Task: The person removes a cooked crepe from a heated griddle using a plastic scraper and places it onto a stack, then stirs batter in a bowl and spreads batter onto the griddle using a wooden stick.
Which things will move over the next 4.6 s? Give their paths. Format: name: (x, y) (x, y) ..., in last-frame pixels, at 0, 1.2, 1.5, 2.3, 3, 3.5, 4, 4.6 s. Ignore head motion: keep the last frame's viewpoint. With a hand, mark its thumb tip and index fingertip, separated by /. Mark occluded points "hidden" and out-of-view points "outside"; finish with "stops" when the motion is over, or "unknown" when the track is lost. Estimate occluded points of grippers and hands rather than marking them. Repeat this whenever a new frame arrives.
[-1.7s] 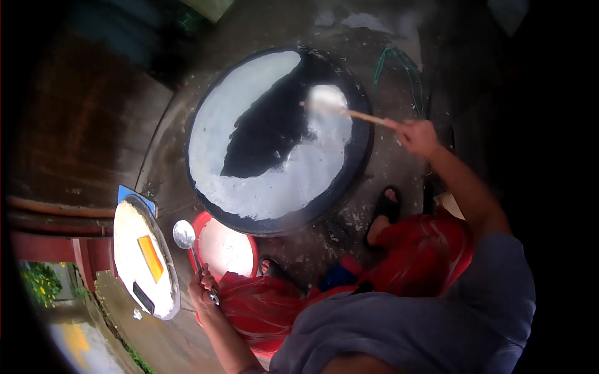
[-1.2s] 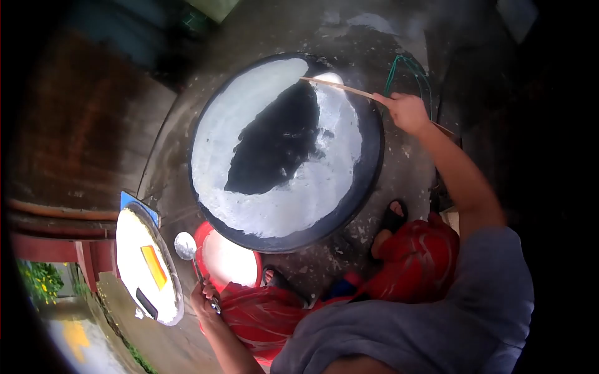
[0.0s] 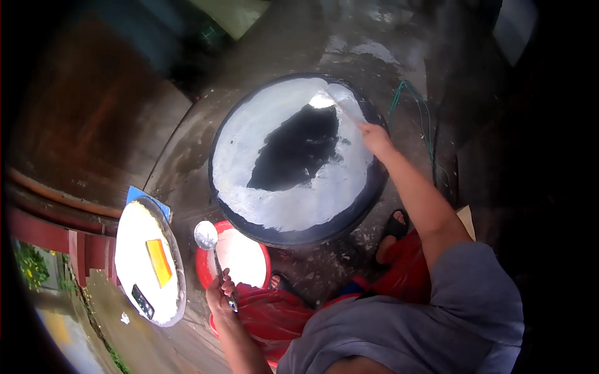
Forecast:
wooden spreading stick: (350, 115) (289, 161) (286, 165) (270, 215) (316, 171) (316, 188) (366, 138) (334, 177)
metal ladle: (215, 258) (211, 274) stops
left hand: (216, 275)/(225, 270) (213, 287)/(222, 281) stops
right hand: (362, 132)/(356, 123) (317, 169)/(312, 161) (315, 172)/(309, 165) (306, 233)/(286, 222) (340, 201)/(334, 185) (343, 213)/(335, 198) (382, 154)/(379, 144) (360, 189)/(352, 181)

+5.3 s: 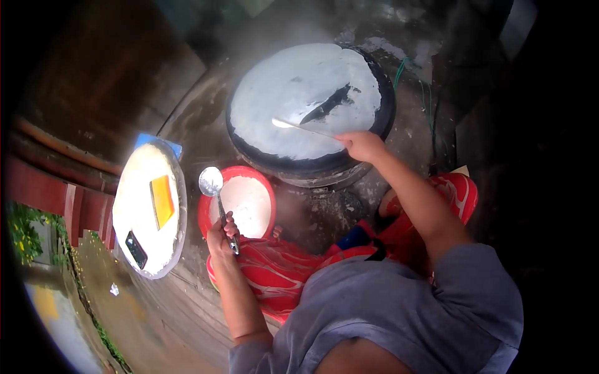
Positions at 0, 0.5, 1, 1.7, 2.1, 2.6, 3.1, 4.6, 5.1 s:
wooden spreading stick: (318, 133) (330, 135) (369, 113) (388, 117) (373, 129) (332, 150) (319, 148) (373, 117) (373, 131)
metal ladle: (220, 205) (222, 205) (220, 207) (216, 206) (250, 190) (285, 171) (285, 164) (233, 220) (239, 222)
left hand: (219, 218)/(229, 213) (220, 218)/(230, 213) (220, 220)/(230, 215) (216, 226)/(228, 219) (248, 219)/(263, 214) (288, 188)/(296, 190) (290, 177)/(299, 177) (227, 243)/(234, 239) (234, 243)/(240, 240)
right hand: (347, 141)/(339, 137) (354, 158)/(343, 144) (388, 149)/(382, 130) (401, 137)/(396, 130) (384, 157)/(378, 147) (355, 175)/(348, 162) (342, 171)/(335, 159) (392, 147)/(387, 134) (390, 161)/(385, 150)

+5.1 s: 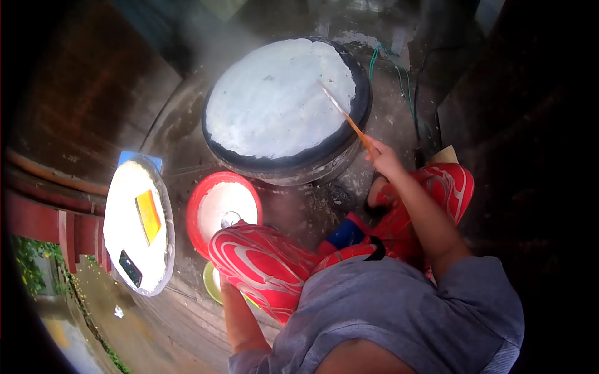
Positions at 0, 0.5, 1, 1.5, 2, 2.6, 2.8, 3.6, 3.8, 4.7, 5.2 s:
wooden spreading stick: (350, 121) (342, 119) (301, 112) (281, 95) (293, 104) (283, 105) (309, 103) (239, 109) (233, 106) (255, 102) (278, 109)
left hand: (223, 250)/(229, 247) (221, 251)/(226, 248) (185, 174)/(190, 166) (215, 167)/(222, 162) (217, 168)/(224, 164) (218, 170)/(226, 165) stops
right hand: (371, 149)/(365, 139) (354, 151)/(356, 118) (322, 129)/(318, 120) (299, 116)/(294, 104) (316, 119)/(309, 112) (300, 126)/(295, 118) (325, 117)/(320, 112) (254, 124)/(251, 123) (250, 122)/(252, 119) (277, 119)/(278, 115) (298, 141)/(295, 134)

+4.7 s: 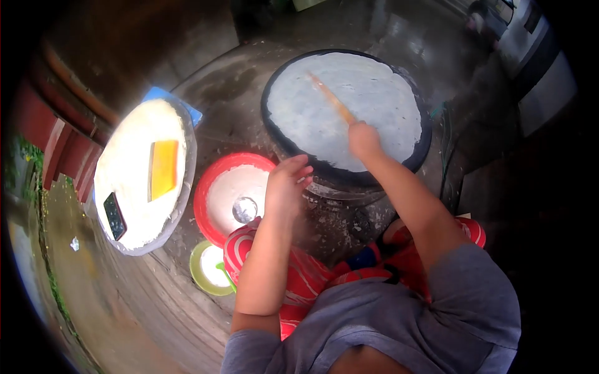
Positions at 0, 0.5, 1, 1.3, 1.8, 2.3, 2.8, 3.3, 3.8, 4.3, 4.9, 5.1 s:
wooden spreading stick: (337, 104) (359, 122) (415, 142) (413, 161) (429, 147) (422, 143) (440, 155) (417, 174) (399, 168) (348, 134) (253, 211) (228, 234)
green plastic brush: (227, 277) (227, 277) (227, 277) (227, 277) (227, 277) (227, 277) (227, 277) (227, 277) (227, 277) (227, 277) (216, 277) (215, 274)
left hand: (299, 161)/(305, 157) (298, 162)/(305, 159) (297, 167)/(304, 163) (301, 167)/(309, 163) (299, 170)/(305, 166) (300, 167)/(306, 162) (257, 166)/(263, 158) (231, 177)/(240, 168) (194, 228)/(194, 221) (223, 270)/(223, 265) (237, 283)/(225, 282) (234, 283)/(234, 284)
right hand: (352, 131)/(353, 127) (366, 161)/(364, 153) (422, 182)/(421, 171) (424, 206)/(423, 192) (439, 180)/(436, 169) (435, 170)/(429, 160) (445, 186)/(442, 179) (424, 210)/(424, 201) (412, 208)/(415, 194) (367, 158)/(366, 150) (297, 209)/(280, 197) (239, 224)/(234, 222)

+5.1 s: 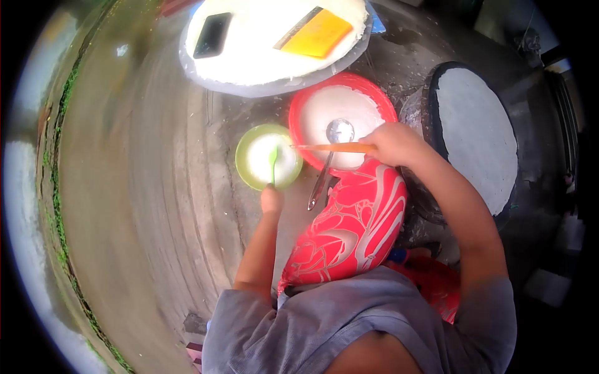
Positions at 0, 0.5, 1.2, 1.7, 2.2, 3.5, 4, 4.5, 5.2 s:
wooden spreading stick: (344, 147) (311, 150) (369, 131) stops
green plastic brush: (272, 166) (267, 165) (269, 181) stops
yellow plastic scraper: (315, 34) (315, 34) (315, 34) (315, 34) (320, 32) (504, 232) (510, 233) (524, 190) (502, 94)
left hand: (274, 187)/(272, 187) (269, 183)/(272, 189) (277, 184)/(267, 183) (316, 69)/(320, 53) (308, 53)/(308, 52) (422, 188)/(427, 168) (425, 183)/(429, 162) (435, 174)/(432, 153) (442, 160)/(440, 138)
right hand: (374, 151)/(366, 144) (340, 151)/(332, 146) (398, 169)/(393, 153) (386, 181)/(390, 168) (403, 207)/(401, 197) (501, 248)/(508, 243) (515, 235)/(519, 237) (529, 189)/(538, 192) (511, 97)/(513, 85)

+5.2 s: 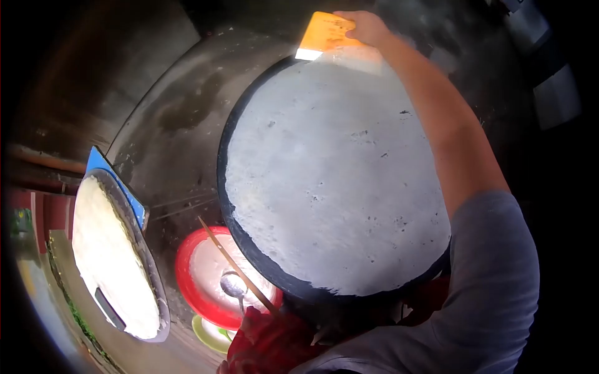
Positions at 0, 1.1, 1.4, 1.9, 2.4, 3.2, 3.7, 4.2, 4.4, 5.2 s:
yellow plastic scraper: (337, 39) (492, 183) (445, 254) (370, 343) (235, 251) (381, 330) (359, 313) (348, 236) (377, 305) (404, 325)
large thin white crepe: (339, 176) (339, 176) (339, 176) (339, 176) (339, 176) (339, 176) (359, 159) (362, 136) (366, 156) (321, 201)
left hand: (257, 373)/(237, 362) outside outside outside outside (304, 344)/(317, 339) (328, 267)/(327, 260) (358, 263)/(357, 253) (363, 329)/(379, 329) (235, 301)/(228, 292)
right hand: (348, 33)/(334, 13) (500, 189)/(504, 180) (449, 266)/(458, 254) (393, 356)/(385, 357) (245, 287)/(247, 285) (401, 343)/(396, 343) (382, 336)/(377, 331) (381, 270)/(379, 265) (410, 323)/(409, 320) (442, 319)/(441, 303)

